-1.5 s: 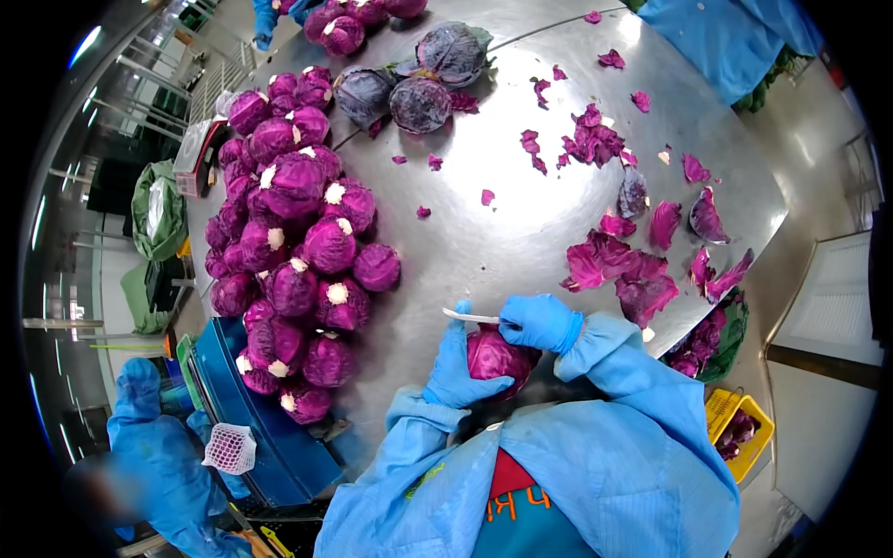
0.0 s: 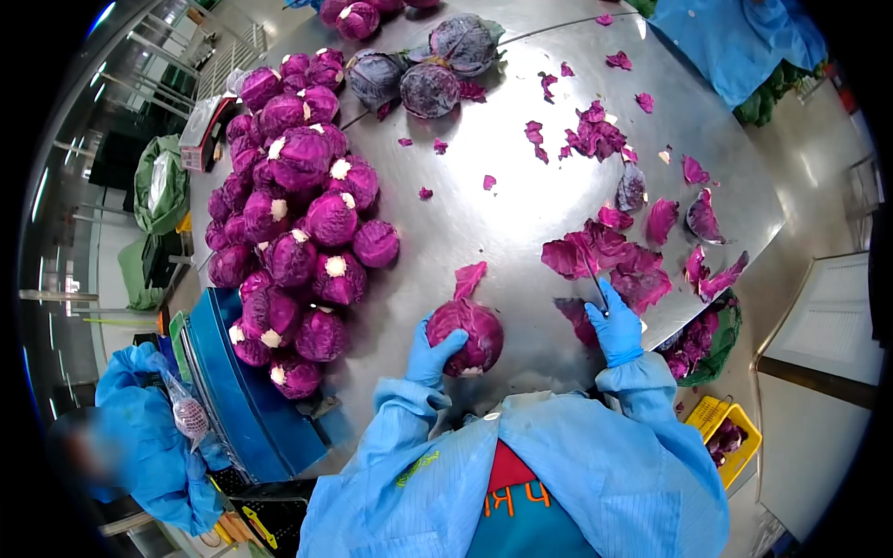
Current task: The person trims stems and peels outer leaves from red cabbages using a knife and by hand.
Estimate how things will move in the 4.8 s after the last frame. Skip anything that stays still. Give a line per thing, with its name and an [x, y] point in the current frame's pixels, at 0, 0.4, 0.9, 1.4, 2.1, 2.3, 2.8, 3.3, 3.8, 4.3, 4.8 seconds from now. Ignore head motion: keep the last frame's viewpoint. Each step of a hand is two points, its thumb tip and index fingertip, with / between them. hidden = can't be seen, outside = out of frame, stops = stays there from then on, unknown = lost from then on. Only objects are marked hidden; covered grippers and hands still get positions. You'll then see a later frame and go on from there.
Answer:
red cabbage: [467, 336] [468, 332] [468, 336] [490, 331] [490, 330] [487, 327] [518, 316] [514, 301] stops
knife: [597, 286] [579, 282] [554, 277] [525, 271] [542, 247] [625, 245] [583, 269] [527, 300] hidden hidden hidden
pile of purple cabbage leaves: [607, 264] [607, 264] [607, 264] [607, 264] [607, 263] [641, 253] [687, 282] stops
left hand: [464, 334]/[455, 312] [475, 325]/[460, 312] [472, 331]/[452, 315] [511, 350]/[464, 307] [505, 352]/[462, 307] [464, 314]/[477, 306] [524, 356]/[511, 280] [535, 330]/[497, 279] [546, 324]/[498, 282] [542, 328]/[501, 282] [534, 336]/[497, 286]
right hand: [590, 307]/[598, 283] [491, 334]/[501, 313] [562, 286]/[570, 282] [515, 315]/[524, 297] [556, 271]/[565, 268] [625, 267]/[633, 268] [585, 313]/[587, 293] [540, 316]/[542, 331] [544, 298]/[545, 315] [539, 298]/[540, 276] [553, 275]/[556, 267]

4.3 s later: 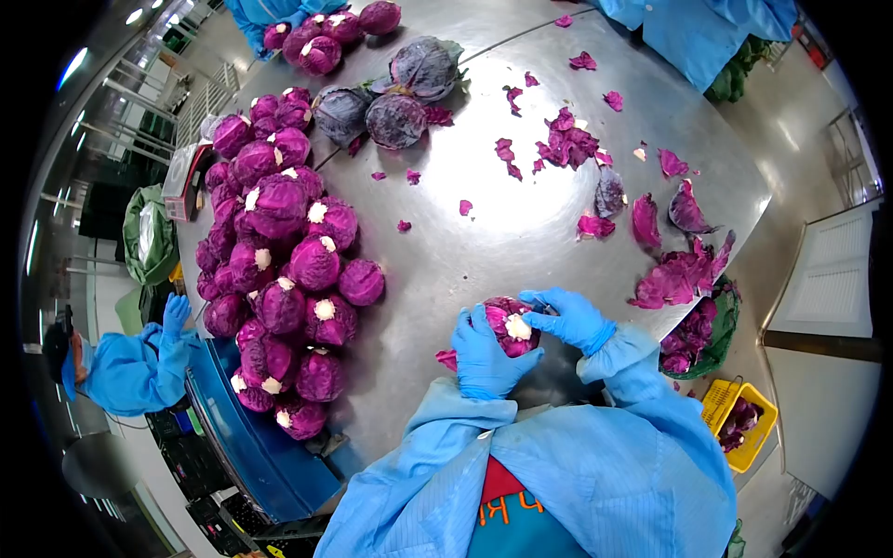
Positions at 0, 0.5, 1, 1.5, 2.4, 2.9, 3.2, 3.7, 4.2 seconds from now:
red cabbage: [508, 328] [504, 331] [503, 339] [524, 339] [521, 352] [508, 354] [470, 364] [467, 363] [457, 353]
knife: hidden hidden [574, 239] [501, 297] [589, 248] [506, 300] [511, 296] [507, 282] [503, 267]
pile of purple cabbage leaves: [677, 276] [677, 276] [677, 276] [677, 276] [677, 276] [677, 276] [677, 276] [682, 293] [693, 303]
large purple cabbage leaf: hidden [532, 297] [552, 290] [552, 290] [552, 290] [552, 290] [552, 290] hidden hidden
small purple cabbage leaf: [446, 359] [446, 359] [446, 359] [446, 359] [446, 359] [446, 359] [446, 359] [446, 359] [456, 311]
left hand: [533, 349]/[485, 309] [525, 358]/[481, 314] [525, 373]/[482, 316] [543, 368]/[503, 308] [541, 373]/[506, 330] [530, 366]/[491, 327] [473, 374]/[437, 338] [466, 363]/[439, 334] [442, 338]/[447, 329]
right hand: [525, 320]/[524, 297] [539, 294]/[541, 284] [572, 278]/[585, 254] [524, 322]/[527, 313] [595, 280]/[602, 275] [511, 313]/[517, 297] [516, 314]/[521, 296] [650, 314]/[655, 300] [505, 307]/[495, 290]

